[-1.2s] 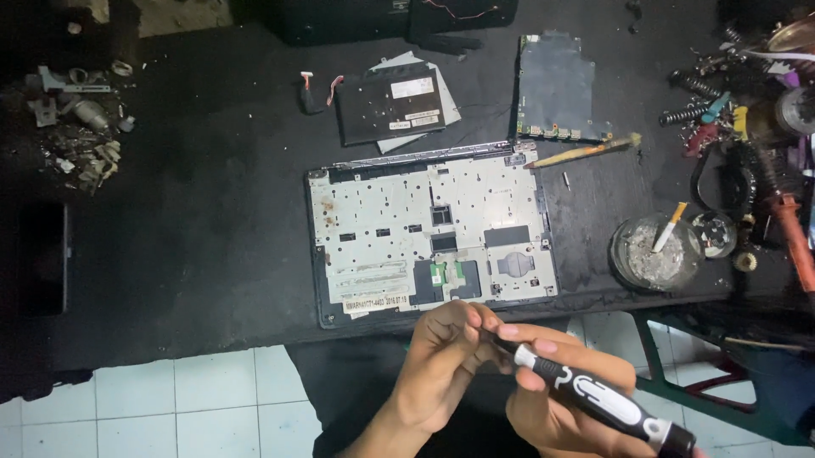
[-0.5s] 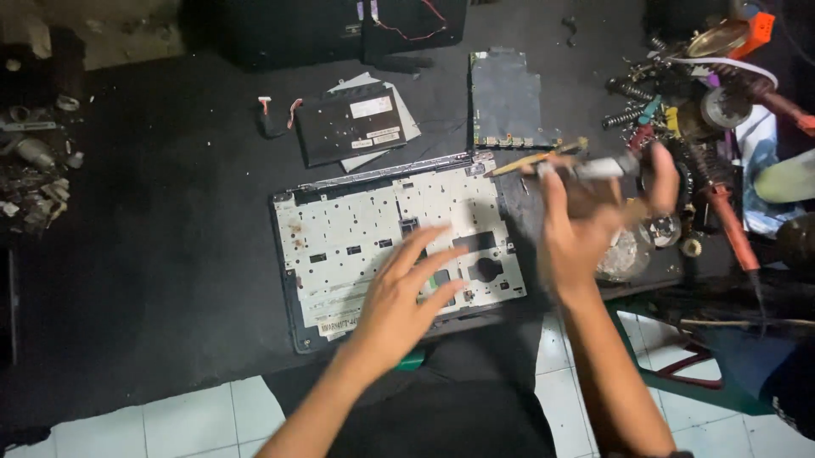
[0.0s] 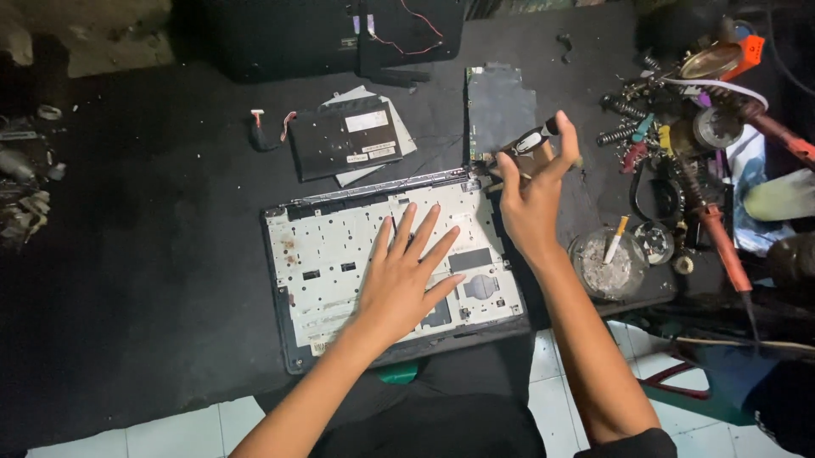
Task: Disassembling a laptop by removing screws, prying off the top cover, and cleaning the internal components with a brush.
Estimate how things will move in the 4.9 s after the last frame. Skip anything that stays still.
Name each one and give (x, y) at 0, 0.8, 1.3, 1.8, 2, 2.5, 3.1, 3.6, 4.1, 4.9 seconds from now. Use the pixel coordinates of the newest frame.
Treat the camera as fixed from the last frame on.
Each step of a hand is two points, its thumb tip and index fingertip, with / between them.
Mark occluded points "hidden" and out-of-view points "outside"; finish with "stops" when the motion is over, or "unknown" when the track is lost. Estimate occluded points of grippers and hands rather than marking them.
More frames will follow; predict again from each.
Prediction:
black and white screwdriver: (526, 142) (503, 147) (512, 148) (501, 155) stops
wooden-handled brush: (541, 172) (536, 170) (537, 169) (542, 169) (542, 169) (537, 170) (541, 171) (542, 173) (552, 185) (549, 182)
right hand: (508, 154)/(562, 118) (487, 167)/(521, 122) (486, 166)/(532, 127) (482, 168)/(521, 132) (490, 170)/(522, 134) (485, 166)/(523, 127) (494, 170)/(534, 135) (492, 169)/(532, 130) (495, 173)/(529, 136) (499, 172)/(529, 134)

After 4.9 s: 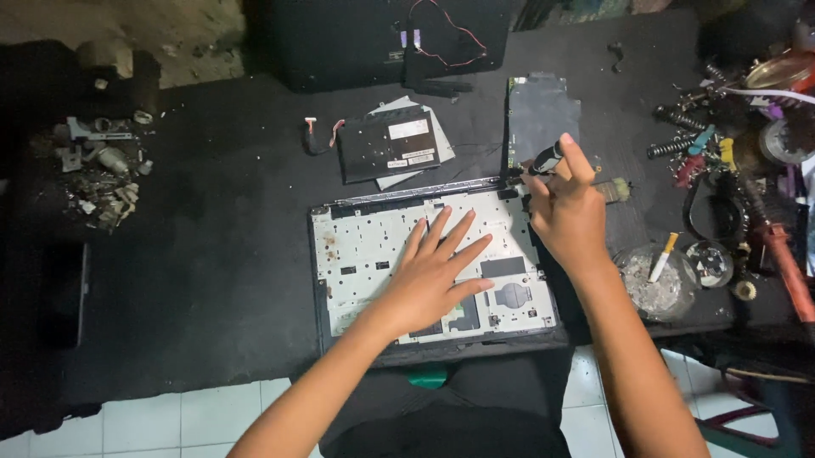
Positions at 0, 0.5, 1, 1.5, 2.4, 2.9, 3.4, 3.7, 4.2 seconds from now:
black and white screwdriver: (544, 162) (537, 164) (533, 164) (539, 163) (498, 359) (453, 314) (314, 176) (324, 168) (309, 184)
left hand: (490, 285)/(489, 241) (406, 143)/(402, 137) (408, 139)/(402, 138) (425, 140)/(419, 138) (399, 332)/(415, 330) (350, 323)/(380, 302) (388, 289)/(361, 262) stops
right hand: (537, 181)/(568, 143) (532, 184)/(559, 148) (527, 183)/(546, 144) (529, 183)/(557, 144) (444, 350)/(466, 340) (405, 303)/(502, 307) (309, 193)/(319, 140) (323, 191)/(329, 143) (303, 207)/(304, 156)

